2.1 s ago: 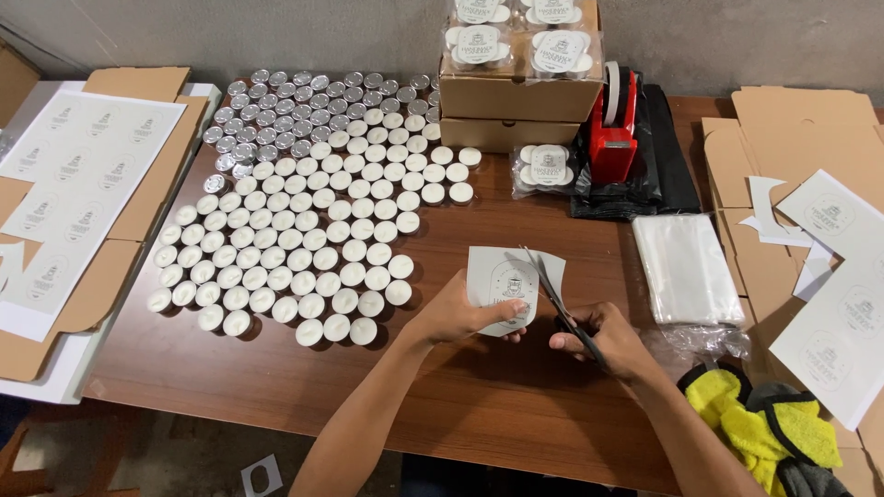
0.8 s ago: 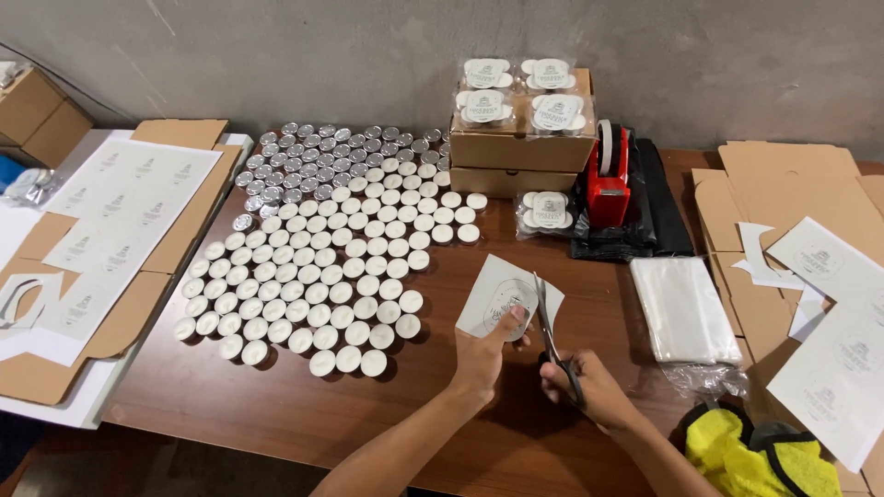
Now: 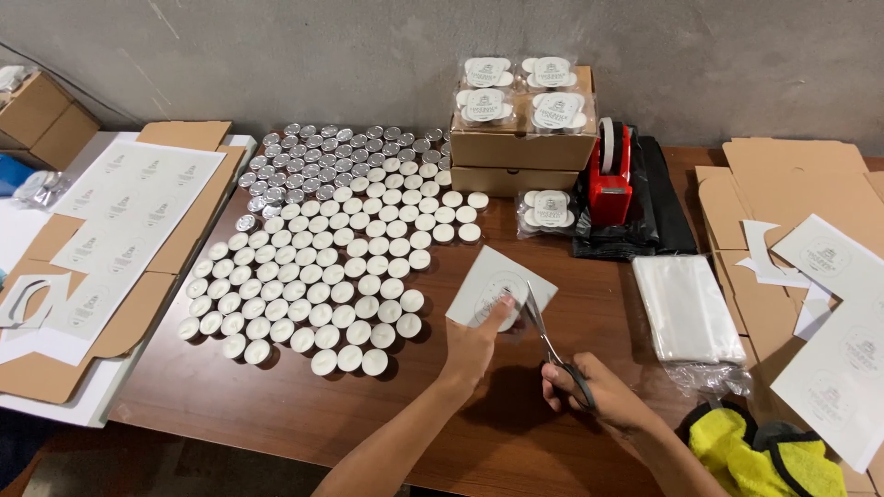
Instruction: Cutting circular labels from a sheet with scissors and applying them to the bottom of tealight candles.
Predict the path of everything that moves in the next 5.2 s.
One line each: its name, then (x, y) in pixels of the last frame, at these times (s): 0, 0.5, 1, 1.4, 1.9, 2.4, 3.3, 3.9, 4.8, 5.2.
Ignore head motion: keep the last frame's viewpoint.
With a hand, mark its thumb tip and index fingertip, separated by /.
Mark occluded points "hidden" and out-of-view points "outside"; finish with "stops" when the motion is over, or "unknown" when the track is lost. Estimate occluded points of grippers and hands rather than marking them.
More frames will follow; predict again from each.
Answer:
printed paper label: (501, 294) (516, 307) (517, 310) (515, 311) (513, 310) (511, 309) (506, 308) (503, 309) (501, 299) (492, 305)
left hand: (513, 300)/(511, 287) (528, 312)/(532, 314) (530, 316)/(531, 313) (531, 317)/(532, 316) (532, 317)/(530, 313) (530, 316)/(529, 310) (525, 318)/(523, 312) (520, 321)/(520, 312) (514, 310)/(518, 304) (521, 304)/(522, 309)
right hand: (541, 367)/(551, 402) (543, 363)/(554, 389) (541, 363)/(558, 389) (538, 363)/(558, 388) (539, 361)/(560, 387) (542, 365)/(564, 387) (544, 367)/(572, 388) (547, 372)/(582, 390) (536, 366)/(565, 387) (530, 376)/(557, 394)

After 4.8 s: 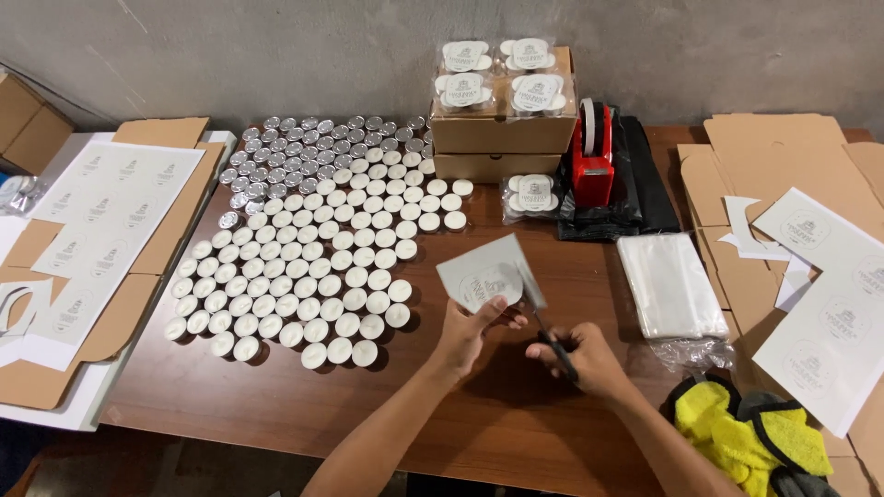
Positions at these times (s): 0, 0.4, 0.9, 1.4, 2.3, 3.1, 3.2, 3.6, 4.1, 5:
left hand: (501, 296)/(506, 290) (508, 289)/(510, 295) (510, 292)/(508, 296) (510, 296)/(508, 296) (507, 297)/(503, 297) (505, 299)/(502, 299) (503, 300)/(501, 298) (491, 278)/(497, 288) (502, 284)/(507, 302) (501, 288)/(501, 302)

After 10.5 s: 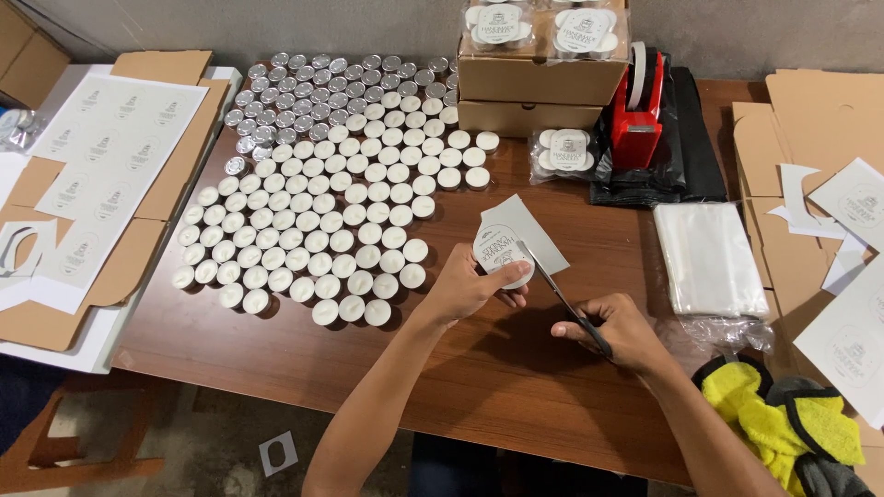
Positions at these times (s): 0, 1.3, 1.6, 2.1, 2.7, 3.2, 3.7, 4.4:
black-handled scissors: (570, 306) (571, 306) (570, 300) (573, 301) (576, 292) (599, 280) (572, 291) (563, 303)
printed paper label: (504, 254) (517, 262) (528, 275) (528, 275) (538, 280) (551, 296) (525, 269) (524, 280)
left hand: (530, 268)/(527, 279) (542, 276)/(537, 286) (549, 291)/(545, 296) (553, 290)/(548, 299) (559, 302)/(552, 311) (565, 318)/(560, 329) (538, 255)/(538, 277) (549, 265)/(539, 291)
right hand: (550, 331)/(592, 343) (548, 328)/(589, 343) (550, 323)/(586, 340) (548, 322)/(587, 341) (550, 308)/(584, 332) (555, 296)/(566, 299) (545, 310)/(571, 328) (544, 328)/(571, 347)

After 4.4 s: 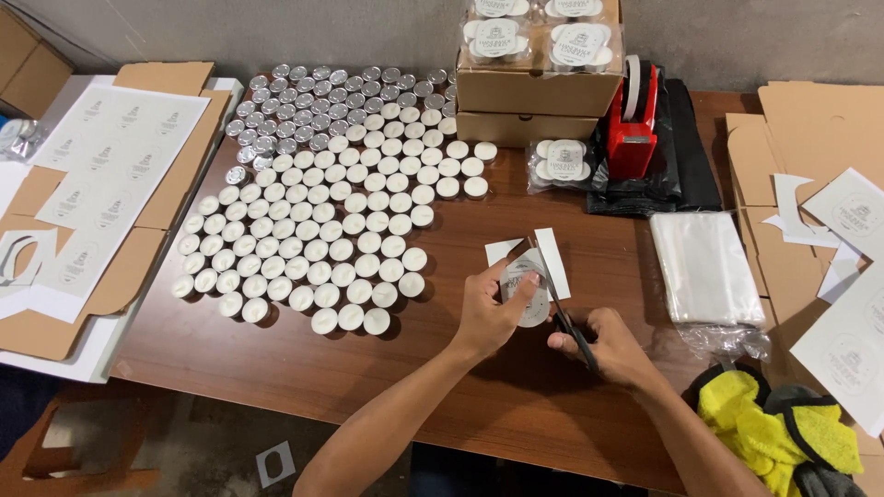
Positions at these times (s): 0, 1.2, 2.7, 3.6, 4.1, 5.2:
printed paper label: (524, 290) (520, 291) (514, 294) (516, 274) (513, 278) (510, 279)
left hand: (548, 275)/(538, 302) (544, 281)/(542, 298) (530, 288)/(530, 291) (536, 260)/(536, 275) (537, 267)/(537, 283) (533, 271)/(530, 285)
right hand: (544, 338)/(570, 357) (547, 341)/(578, 360) (550, 342)/(588, 356) (547, 330)/(585, 351) (548, 333)/(587, 354) (555, 336)/(593, 354)

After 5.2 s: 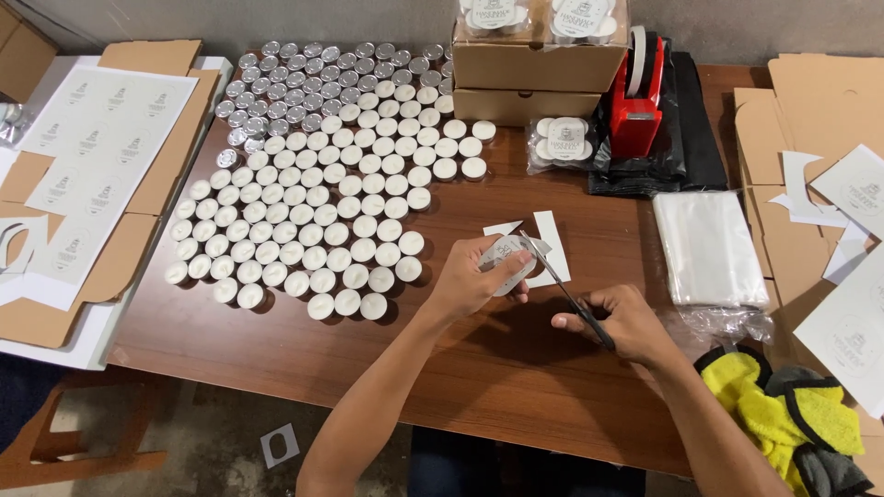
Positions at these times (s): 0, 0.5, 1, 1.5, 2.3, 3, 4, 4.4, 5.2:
black-handled scissors: (572, 298) (574, 300) (575, 299) (582, 302) (583, 301) (610, 274) (627, 299) (621, 300) hidden
printed paper label: (507, 264) (505, 263) (503, 266) (504, 269) (505, 268) (520, 267) (485, 262) (485, 263) (497, 256)
left hand: (530, 255)/(527, 269) (529, 259)/(524, 273) (527, 261)/(522, 275) (529, 267)/(523, 280) (530, 267)/(526, 279) (521, 271)/(532, 266) (481, 242)/(464, 252) (487, 240)/(471, 224) (476, 233)/(473, 217)
right hand: (554, 321)/(592, 338) (559, 323)/(596, 339) (562, 326)/(601, 341) (568, 330)/(609, 341) (568, 328)/(610, 339) (620, 301)/(638, 307) (637, 332)/(658, 313) (649, 334)/(660, 318) (544, 294)/(554, 279)

